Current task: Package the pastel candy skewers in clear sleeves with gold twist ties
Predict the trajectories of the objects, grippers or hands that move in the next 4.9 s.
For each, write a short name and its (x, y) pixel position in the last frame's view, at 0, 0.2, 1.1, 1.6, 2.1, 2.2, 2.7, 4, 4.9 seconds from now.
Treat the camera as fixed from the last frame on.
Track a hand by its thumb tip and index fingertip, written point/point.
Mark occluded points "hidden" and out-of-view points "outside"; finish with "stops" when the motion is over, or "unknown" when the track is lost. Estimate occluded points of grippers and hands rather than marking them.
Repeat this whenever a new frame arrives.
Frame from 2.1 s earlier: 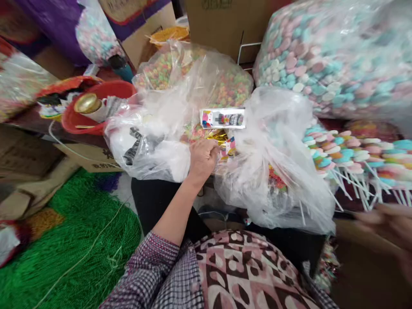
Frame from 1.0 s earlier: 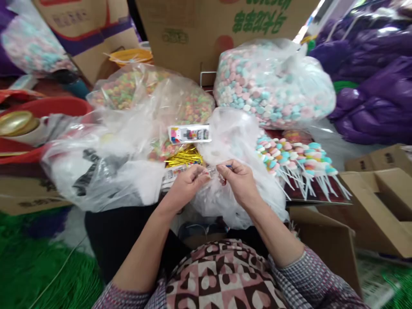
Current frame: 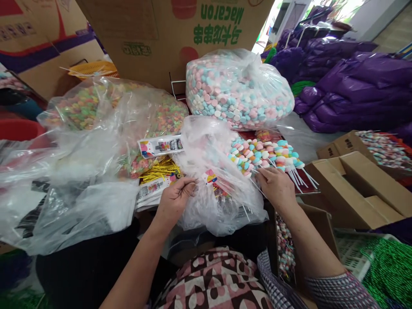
clear printed candy sleeve: (199, 182) (194, 179) (189, 190) (194, 200) (194, 199) (194, 197) (191, 193) (199, 194) (193, 190)
pastel candy skewer: (247, 165) (247, 162) (235, 182) (233, 198) (232, 198) (231, 194) (230, 192) (212, 167) (209, 160)
left hand: (196, 183)/(197, 183) (188, 182)/(191, 181) (181, 190)/(189, 190) (189, 194)/(197, 194) (188, 193)/(195, 191) (187, 192)/(194, 189) (185, 189)/(189, 186) (193, 196)/(196, 194) (188, 194)/(191, 191)
right hand: (258, 172)/(254, 172) (258, 171)/(255, 171) (258, 192)/(254, 189) (261, 201)/(255, 198) (260, 196)/(259, 195) (260, 195)/(258, 195) (255, 198)/(256, 197) (233, 188)/(235, 187) (224, 182)/(225, 184)

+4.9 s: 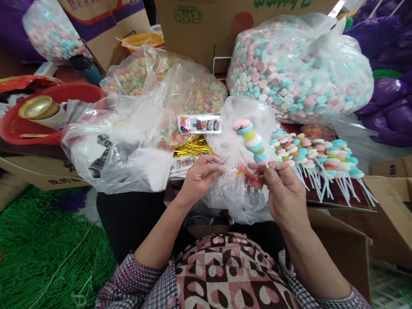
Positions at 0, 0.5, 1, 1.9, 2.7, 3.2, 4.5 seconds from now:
clear printed candy sleeve: (228, 170) (227, 170) (227, 168) (212, 163) (216, 165) stops
pastel candy skewer: (252, 142) (249, 143) (240, 146) (248, 169) (252, 170) (256, 168) (253, 175)
left hand: (222, 172)/(225, 170) (222, 172)/(225, 170) (221, 170)/(224, 169) (209, 163)/(209, 162) (211, 166)/(213, 165) stops
right hand: (266, 168)/(265, 170) (264, 169)/(262, 171) (255, 169)/(254, 171) (274, 184)/(272, 186) (280, 184)/(278, 190) (281, 185)/(281, 187) (280, 191)/(280, 193)

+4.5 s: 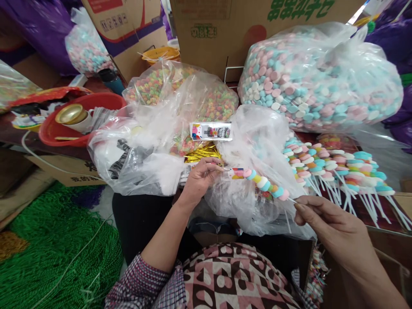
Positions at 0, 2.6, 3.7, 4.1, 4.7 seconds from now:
clear printed candy sleeve: (227, 173) (192, 150) (189, 153) (193, 156) (193, 151)
pastel candy skewer: (265, 185) hidden (223, 176) (224, 176) (222, 179)
left hand: (222, 172)/(224, 171) (191, 154)/(207, 150) (205, 157)/(213, 141) (203, 154)/(214, 152) (211, 160)/(219, 157)

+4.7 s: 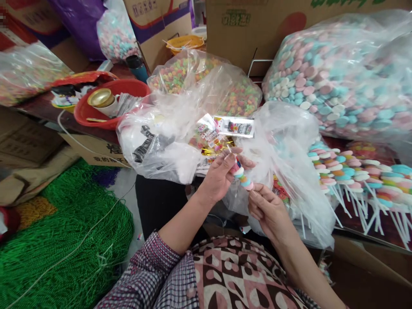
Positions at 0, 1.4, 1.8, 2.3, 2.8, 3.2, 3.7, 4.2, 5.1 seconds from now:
clear printed candy sleeve: (218, 142) (226, 142) (221, 146) (217, 150) (214, 151) (224, 141) (221, 145) stops
left hand: (237, 153)/(243, 151) (249, 160)/(258, 161) (244, 161)/(250, 153) (233, 151)/(238, 154) (234, 151)/(236, 154) (252, 165)/(253, 159) (230, 142)/(235, 139) (231, 148)/(236, 153) (235, 153)/(239, 152)
right hand: (251, 189)/(248, 192) (247, 188)/(254, 163) (247, 184)/(241, 167) (243, 187)/(237, 171) (251, 195)/(246, 185) (251, 191)/(245, 189) (254, 192)/(251, 188) (253, 189)/(245, 196) (250, 193)/(246, 189)

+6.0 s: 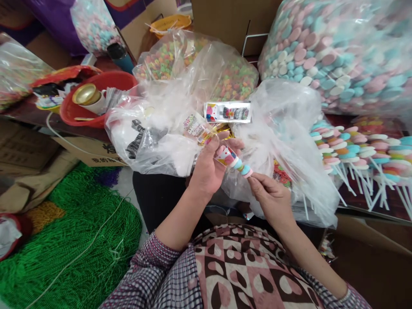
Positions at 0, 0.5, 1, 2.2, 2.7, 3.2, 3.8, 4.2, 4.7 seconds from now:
clear printed candy sleeve: (209, 139) (212, 139) (215, 137) (222, 143) (228, 133) (221, 155) (240, 137) (238, 137) (223, 137)
pastel candy skewer: (236, 161) (234, 165) (235, 161) (232, 154) (230, 136) (223, 156) (240, 137) (238, 137) (223, 138)
left hand: (217, 133)/(228, 134) (231, 143)/(239, 150) (245, 153)/(244, 150) (245, 147)/(246, 150) (244, 151)/(242, 145) (231, 140)/(230, 145) (246, 154)/(244, 162) (251, 163)/(239, 175) (241, 144)/(237, 150)
right hand: (249, 178)/(244, 176) (248, 176)/(241, 184) (247, 181)/(239, 173) (246, 177)/(236, 177) (247, 172)/(240, 174) (239, 176)/(236, 185) (247, 170)/(242, 175) (247, 169)/(245, 180) (238, 174)/(234, 182)

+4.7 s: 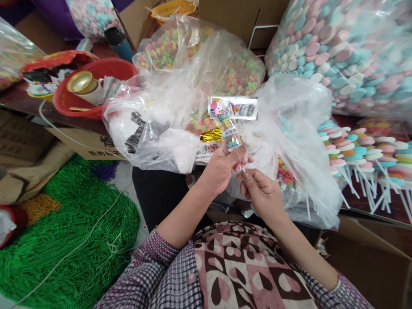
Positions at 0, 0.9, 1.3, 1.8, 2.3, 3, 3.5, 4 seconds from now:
clear printed candy sleeve: (230, 133) (269, 157) (273, 147) (188, 116) (185, 125) (205, 127) (223, 133) (230, 130)
pastel candy skewer: (230, 135) (269, 157) (273, 147) (188, 117) (186, 125) (205, 127) (223, 133) (230, 130)
gold twist tie: hidden hidden hidden hidden (224, 133) (220, 134) (222, 147) (228, 149)
left hand: (251, 142)/(244, 148) (274, 184)/(266, 203) (258, 163)/(263, 178) (197, 132)/(204, 144) (192, 133)/(199, 144) (210, 134)/(214, 147) unknown
right hand: (243, 172)/(239, 180) (269, 171)/(252, 170) (255, 160)/(255, 150) (226, 132)/(223, 135) (226, 128)/(225, 135) (223, 134)/(222, 133) (229, 150)/(224, 149) (230, 150)/(229, 154)

